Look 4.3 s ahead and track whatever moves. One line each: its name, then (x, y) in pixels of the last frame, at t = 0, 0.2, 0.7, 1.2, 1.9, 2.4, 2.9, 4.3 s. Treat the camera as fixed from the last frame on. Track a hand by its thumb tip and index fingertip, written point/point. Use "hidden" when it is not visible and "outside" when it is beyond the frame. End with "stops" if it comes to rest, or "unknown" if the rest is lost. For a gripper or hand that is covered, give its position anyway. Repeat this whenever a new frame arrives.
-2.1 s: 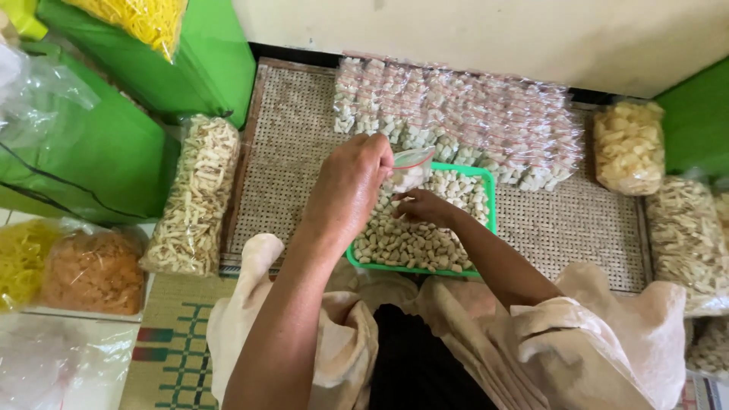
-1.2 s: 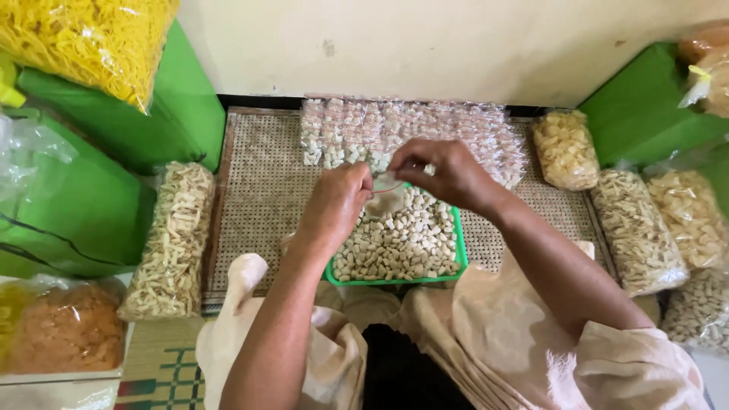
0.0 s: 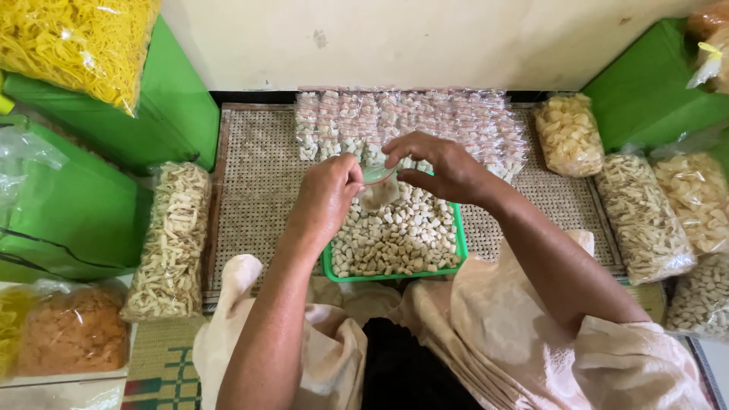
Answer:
small clear zip bag with red seal line: (378, 188) (378, 186) (377, 185) (353, 170) (345, 165) (361, 173) (382, 193) (385, 199)
left hand: (360, 191)/(356, 189) (359, 189)/(356, 187) (358, 186)/(354, 186) (334, 175)/(329, 176) (332, 176)/(323, 171) (346, 182)/(337, 178) (363, 190)/(361, 186) (361, 191)/(363, 188)
right hand: (401, 175)/(391, 162) (404, 177)/(397, 149) (387, 182)/(381, 166) (380, 198)/(384, 192) (370, 212)/(375, 205) (382, 139)/(378, 122) (380, 176)/(379, 170) (388, 182)/(376, 185)

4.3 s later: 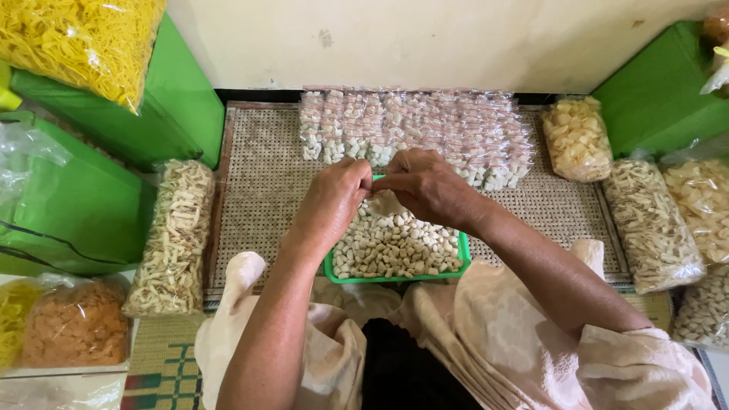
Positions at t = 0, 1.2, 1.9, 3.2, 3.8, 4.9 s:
small clear zip bag with red seal line: (386, 202) (372, 186) (355, 176) (377, 196) (376, 204) (373, 204)
left hand: (363, 194)/(364, 191) (351, 184)/(351, 189) (337, 183)/(329, 182) (360, 194)/(360, 192) (355, 197)/(363, 186) (366, 203)/(362, 199)
right hand: (390, 185)/(377, 188) (398, 159)/(378, 154) (407, 210)/(400, 200) (383, 176)/(373, 170) (383, 187)/(380, 188) (382, 194)/(375, 172)

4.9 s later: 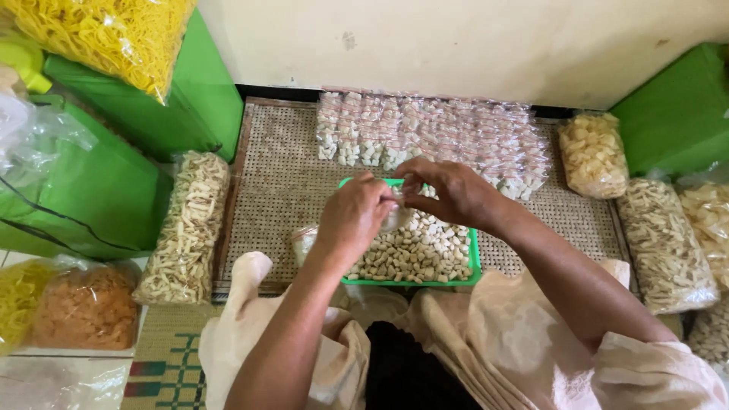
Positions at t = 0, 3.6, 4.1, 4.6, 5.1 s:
small clear zip bag with red seal line: hidden (310, 251) (306, 243) (368, 206) (403, 224)
left hand: (386, 208)/(382, 203) (401, 291)/(403, 294) (408, 265)/(394, 253) (350, 200)/(327, 151) (407, 215)/(400, 207)
right hand: (404, 201)/(398, 179) (319, 242)/(317, 239) (312, 226)/(313, 229) (386, 188)/(379, 179) (434, 192)/(429, 169)

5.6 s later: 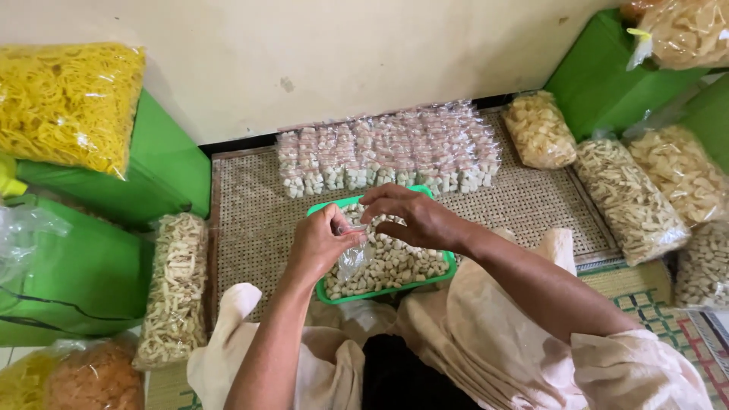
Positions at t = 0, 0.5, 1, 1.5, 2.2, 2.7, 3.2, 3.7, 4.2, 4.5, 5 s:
small clear zip bag with red seal line: (354, 252) (361, 232) (366, 221) (363, 219) (364, 230) (353, 232) (328, 212) (319, 209) (317, 213) stops
left hand: (365, 240)/(346, 234) (360, 234)/(361, 230) (364, 237)/(359, 231) (350, 234)/(341, 213) (349, 230)/(349, 228) (334, 225)/(334, 225) (302, 215)/(302, 209) (291, 213)/(295, 202) (288, 220)/(290, 205) stops
right hand: (377, 229)/(366, 221) (379, 219)/(378, 213) (384, 209)/(378, 206) (382, 205)/(377, 204) (369, 214)/(367, 214) (365, 214)/(359, 214) (366, 226)/(360, 221) (353, 274)/(345, 264) (381, 239)/(375, 236) (370, 233)/(366, 230) (347, 260)/(337, 260)

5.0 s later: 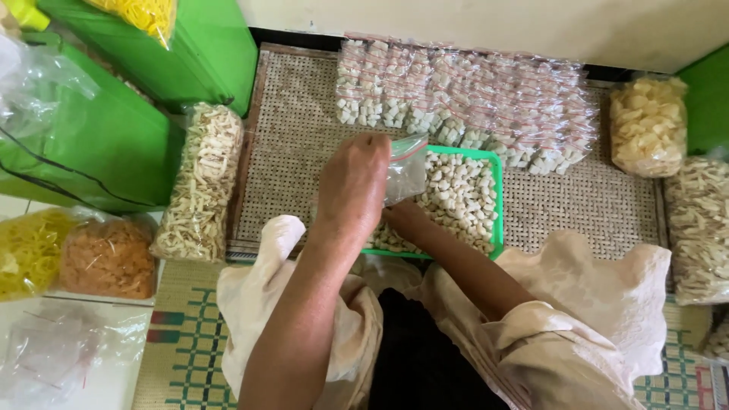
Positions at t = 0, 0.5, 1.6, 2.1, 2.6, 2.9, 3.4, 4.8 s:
small clear zip bag with red seal line: (407, 170) (406, 178) (431, 179) (440, 176) (436, 168) (429, 165) (420, 154) (420, 155)
left hand: (372, 164)/(378, 148) (379, 165)/(383, 160) (411, 172)/(409, 170) (415, 168)/(415, 172) (418, 164)/(419, 166) (409, 163)/(412, 166) (395, 157)/(397, 159) (392, 159)/(398, 156)
right hand: (394, 215)/(383, 211) (422, 182)/(423, 178) (461, 164)/(449, 150) (461, 174)/(466, 127) (437, 195)/(435, 184) (430, 192)/(429, 178) (470, 219)/(470, 197) (434, 183)/(434, 181)

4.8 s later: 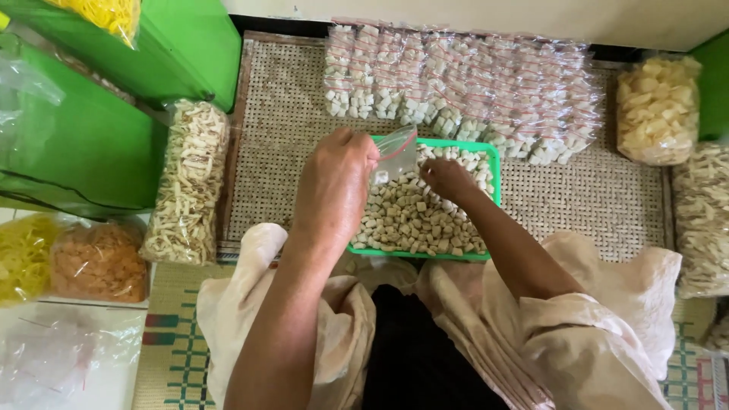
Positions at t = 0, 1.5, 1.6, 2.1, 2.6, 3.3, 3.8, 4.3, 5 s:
small clear zip bag with red seal line: (394, 156) (416, 201) (415, 197) (417, 190) (397, 175) (388, 169) (388, 171) (402, 191) (407, 178)
left hand: (364, 161)/(371, 158) (399, 190)/(395, 186) (397, 191)/(393, 187) (396, 190)/(392, 188) (372, 174)/(371, 178) (363, 172)/(364, 170) (367, 171)/(364, 178) (383, 187)/(381, 188) (381, 181)/(379, 181)
right hand: (423, 174)/(424, 172) (426, 184)/(417, 184) (433, 183)/(423, 189) (460, 172)/(430, 180) (442, 166)/(434, 166) (420, 193)/(419, 181) (425, 151)/(423, 136) (414, 176)/(410, 169) (418, 202)/(409, 171)

